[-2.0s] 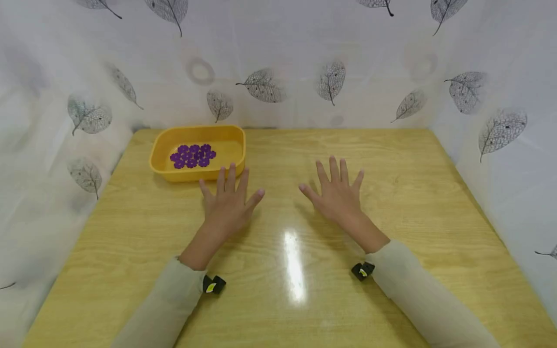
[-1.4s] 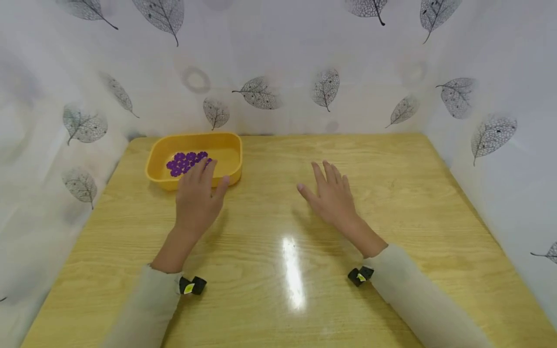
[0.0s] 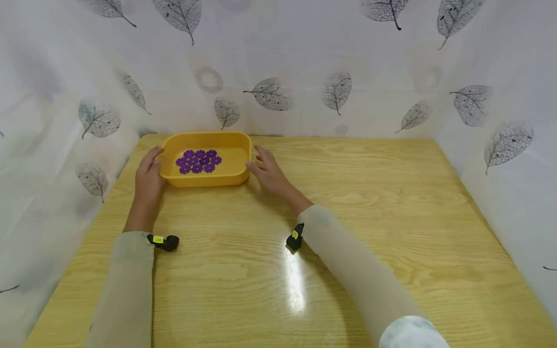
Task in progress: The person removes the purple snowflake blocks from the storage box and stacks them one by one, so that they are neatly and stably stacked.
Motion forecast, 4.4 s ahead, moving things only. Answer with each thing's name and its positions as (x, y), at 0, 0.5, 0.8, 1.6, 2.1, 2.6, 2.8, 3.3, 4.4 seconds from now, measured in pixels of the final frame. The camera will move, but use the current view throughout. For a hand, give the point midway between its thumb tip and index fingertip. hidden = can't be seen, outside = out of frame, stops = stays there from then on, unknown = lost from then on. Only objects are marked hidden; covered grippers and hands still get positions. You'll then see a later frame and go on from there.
yellow plastic storage box: (205, 159) (205, 159) (205, 159) (213, 163) (225, 166) (242, 169) (250, 170) (270, 172) (289, 178)
purple snowflake block: (217, 159) (216, 160) (217, 160) (224, 164) (233, 167) (249, 170) (256, 171) (275, 173) (292, 178)
purple snowflake block: (209, 168) (209, 168) (209, 168) (217, 172) (228, 175) (243, 178) (250, 179) (269, 181) (287, 186)
purple snowflake block: (211, 154) (211, 153) (211, 153) (219, 157) (228, 160) (244, 163) (251, 164) (268, 166) (285, 170)
left hand: (156, 152) (157, 154) (157, 153) (164, 159) (177, 161) (195, 164) (203, 165) (224, 168) (243, 170)
right hand: (250, 153) (245, 154) (246, 155) (255, 160) (267, 164) (284, 167) (292, 168) (314, 171) (333, 177)

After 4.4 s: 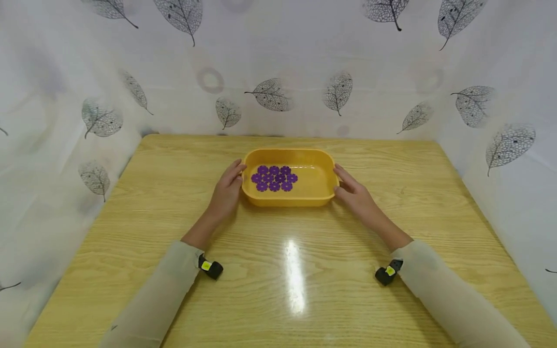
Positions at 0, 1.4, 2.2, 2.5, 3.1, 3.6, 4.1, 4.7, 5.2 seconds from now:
right hand: (333, 177) (329, 166) (288, 172) (289, 176) (288, 180) stops

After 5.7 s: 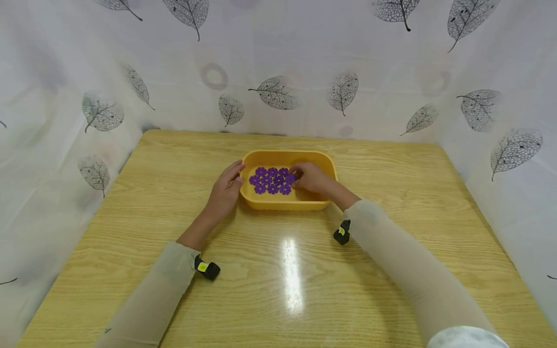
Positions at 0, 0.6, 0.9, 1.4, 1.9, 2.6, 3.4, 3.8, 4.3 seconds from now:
purple snowflake block: (291, 179) (291, 178) (291, 178) (291, 171) (304, 164) (344, 162) (362, 182) stops
right hand: (290, 180) (289, 180) (288, 180) (290, 173) (301, 165) (341, 161) (359, 182) stops

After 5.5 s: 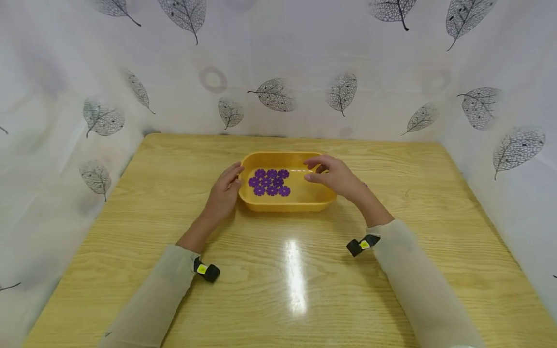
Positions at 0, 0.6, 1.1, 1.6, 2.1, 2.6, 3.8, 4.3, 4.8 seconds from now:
purple snowflake block: (285, 191) (285, 191) (283, 191) (283, 190) (283, 190) (282, 191) (282, 189) (280, 182) (293, 170)
right hand: (304, 170) (283, 183) (282, 190) (282, 191) (282, 190) (281, 192) (279, 192) (279, 184) (291, 171)

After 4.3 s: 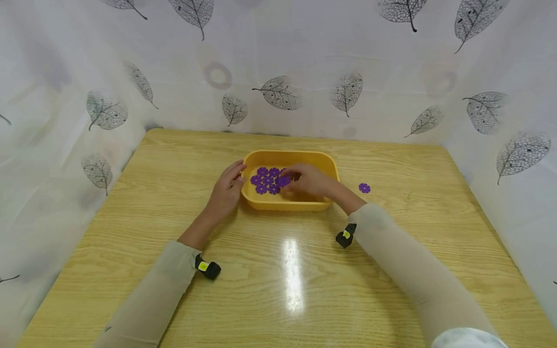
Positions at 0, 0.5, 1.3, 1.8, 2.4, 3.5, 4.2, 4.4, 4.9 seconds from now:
purple snowflake block: (284, 181) (297, 169) (355, 169) (365, 181) (365, 186) stops
right hand: (282, 183) (295, 171) (353, 168) (363, 180) (363, 186) (363, 187) (367, 179) (363, 173) (326, 165)

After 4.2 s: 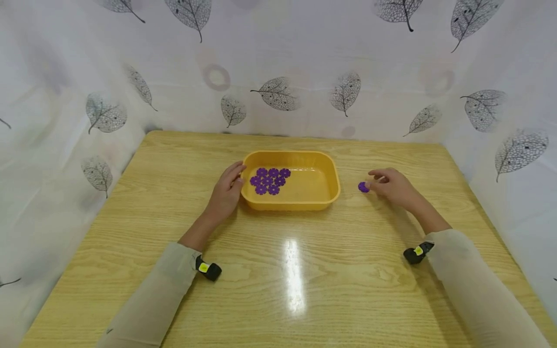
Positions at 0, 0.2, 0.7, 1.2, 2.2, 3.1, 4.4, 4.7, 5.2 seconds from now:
purple snowflake block: (285, 173) (285, 173) (285, 173) (285, 173) (285, 173) (289, 176) (288, 177) (289, 175) (298, 166)
right hand: (366, 178) (362, 173) (325, 165) (292, 168) (285, 173) (288, 177) (286, 179) (286, 177) (296, 167)

